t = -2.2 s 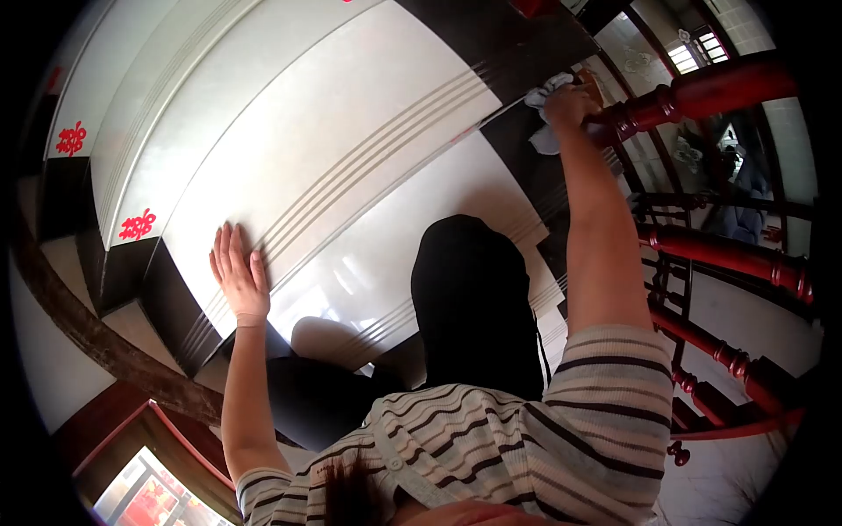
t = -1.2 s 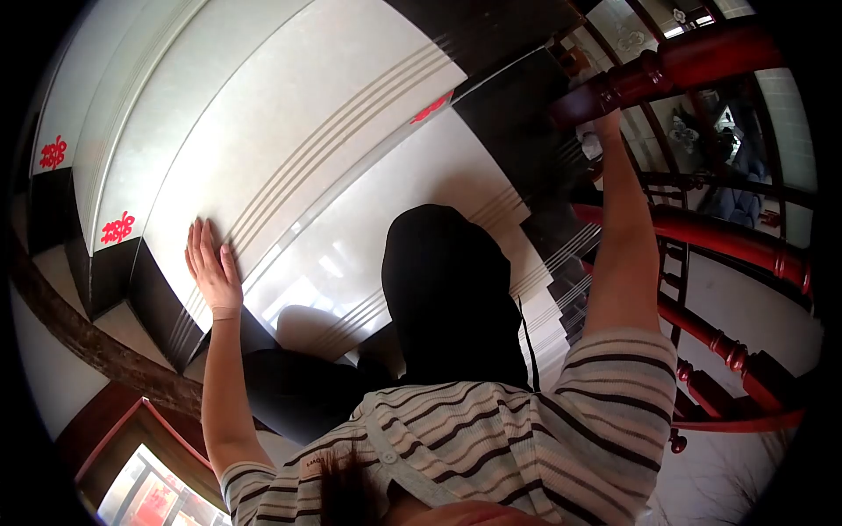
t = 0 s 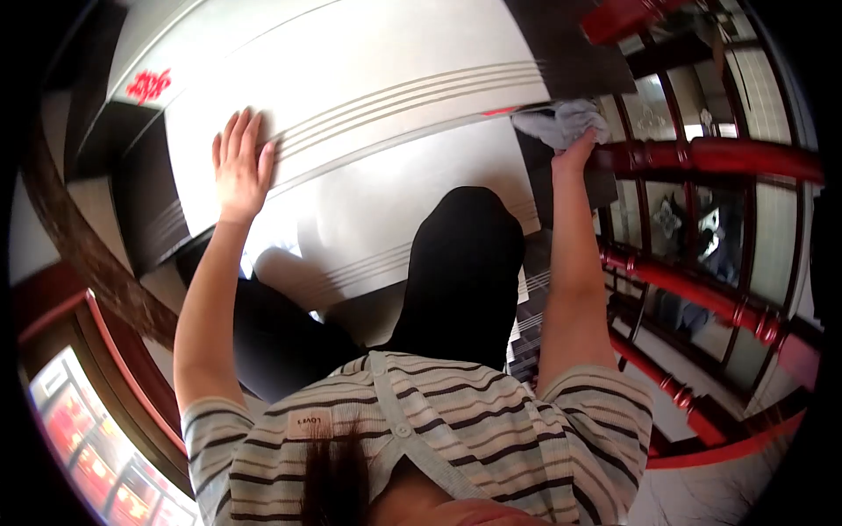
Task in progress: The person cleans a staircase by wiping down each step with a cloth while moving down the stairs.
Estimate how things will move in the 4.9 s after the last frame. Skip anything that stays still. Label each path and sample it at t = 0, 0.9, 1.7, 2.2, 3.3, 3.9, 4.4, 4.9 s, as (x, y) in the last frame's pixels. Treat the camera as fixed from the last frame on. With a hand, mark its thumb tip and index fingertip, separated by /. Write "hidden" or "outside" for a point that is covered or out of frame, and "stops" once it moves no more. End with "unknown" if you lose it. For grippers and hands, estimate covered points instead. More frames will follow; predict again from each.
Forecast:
light grey cleaning cloth: (560, 124) (293, 194) (238, 225) (263, 249) (251, 227) (190, 272) (176, 281) (196, 273)
left hand: (269, 140)/(257, 110) (258, 132)/(240, 109) (251, 140)/(238, 120) (233, 147)/(224, 137) (225, 249)/(230, 246) (184, 284)/(176, 272) (152, 297)/(147, 286) (205, 303)/(195, 290)
right hand: (590, 119)/(583, 112) (283, 173)/(277, 176) (247, 205)/(251, 197) (278, 202)/(275, 184) (339, 90)/(336, 75) stops

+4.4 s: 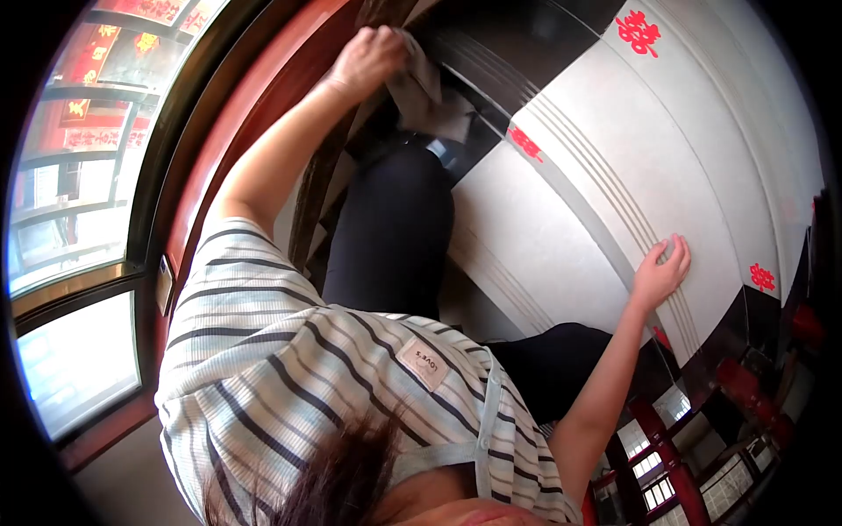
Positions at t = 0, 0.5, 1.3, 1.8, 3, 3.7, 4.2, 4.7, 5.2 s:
light grey cleaning cloth: (424, 92) (419, 104) (421, 113) (410, 128) (539, 211) (481, 228) (578, 273) (624, 373) (642, 367)
left hand: (384, 60)/(395, 50) (385, 122)/(393, 105) (403, 141)/(413, 105) (387, 142)/(395, 120) (551, 159)/(587, 136) (559, 150)/(591, 121) (553, 158)/(601, 134) (558, 166)/(604, 137) (550, 146)/(605, 135)

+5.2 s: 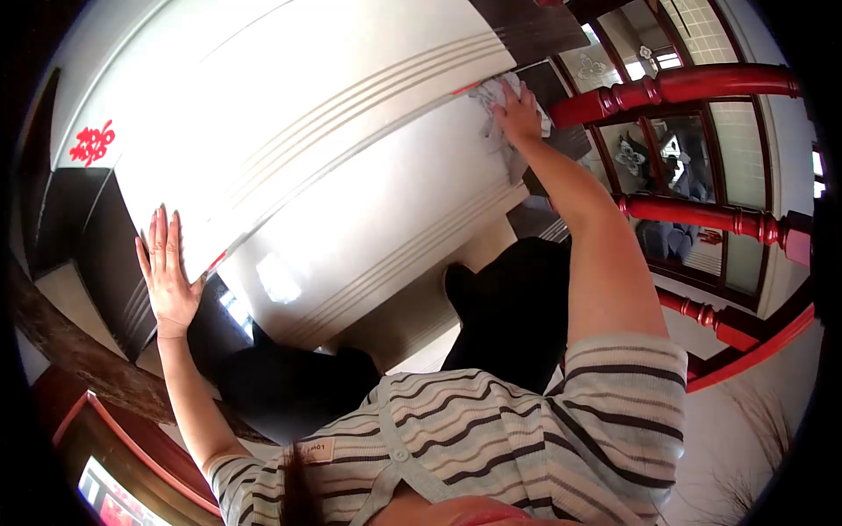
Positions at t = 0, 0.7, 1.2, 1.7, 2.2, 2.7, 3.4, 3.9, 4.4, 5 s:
light grey cleaning cloth: (508, 112) (542, 81) (527, 146) (575, 142) (531, 130) (584, 145) (566, 171) (555, 185) (554, 185) (578, 179)
right hand: (493, 101)/(503, 76) (544, 66)/(567, 60) (527, 158)/(529, 135) (579, 109)/(580, 100) (527, 144)/(524, 121) (575, 153)/(590, 143) (553, 167)/(564, 164) (528, 187)/(539, 177) (531, 189)/(539, 178) (588, 181)/(583, 177)

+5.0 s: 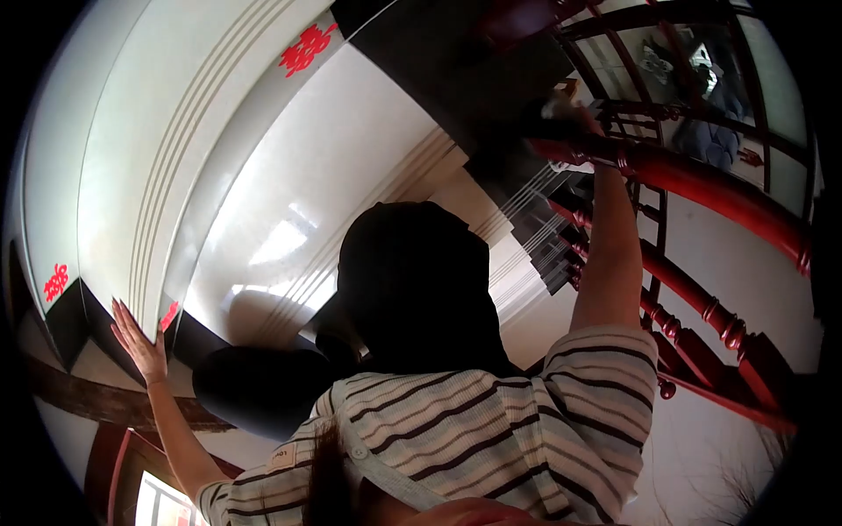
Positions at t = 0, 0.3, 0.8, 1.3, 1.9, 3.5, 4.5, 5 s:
light grey cleaning cloth: (563, 110) (555, 189) (529, 176) (535, 122) hidden (462, 199) (470, 206) (473, 189)
right hand: (582, 110)/(577, 103) (564, 158)/(572, 153) (520, 168)/(531, 150) (541, 115)/(521, 102) (473, 107)/(460, 114) (440, 135)/(496, 117) (414, 155)/(470, 133) unknown

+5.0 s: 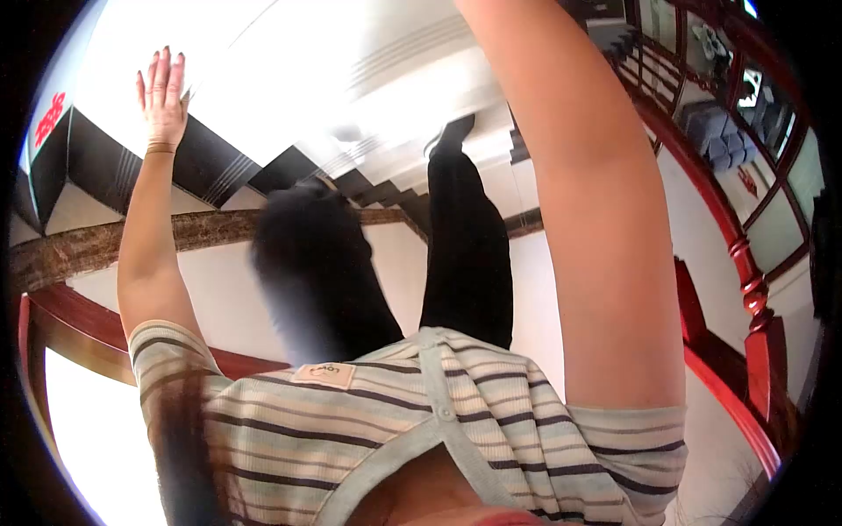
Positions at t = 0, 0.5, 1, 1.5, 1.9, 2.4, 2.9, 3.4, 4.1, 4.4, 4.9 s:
light grey cleaning cloth: outside outside outside outside outside outside outside (263, 16) (265, 57) (231, 104) (272, 89)

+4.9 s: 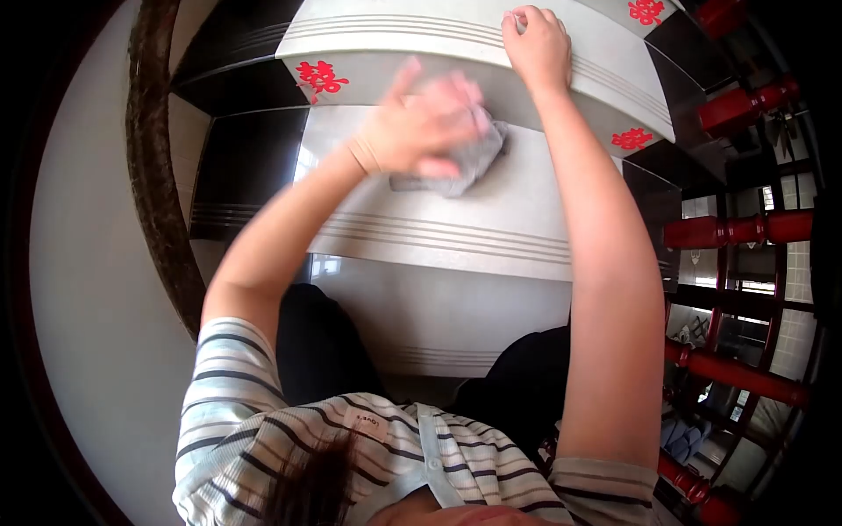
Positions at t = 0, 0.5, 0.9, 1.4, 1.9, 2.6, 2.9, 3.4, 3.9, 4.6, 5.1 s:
light grey cleaning cloth: (458, 151) (437, 99) (351, 80) (223, 120) (170, 103) (221, 113) (238, 140) (202, 179) (202, 214) (242, 213) (323, 162)
left hand: (455, 149)/(474, 103) (442, 130)/(466, 129) (333, 93)/(364, 89) (264, 109)/(234, 93) (166, 111)/(152, 90) (221, 121)/(214, 114) (257, 130)/(256, 119) (206, 199)/(210, 182) (169, 219)/(175, 193) (270, 254)/(267, 217) (337, 174)/(328, 141)
right hand: (526, 19)/(524, 23) (507, 12)/(517, 16) stops

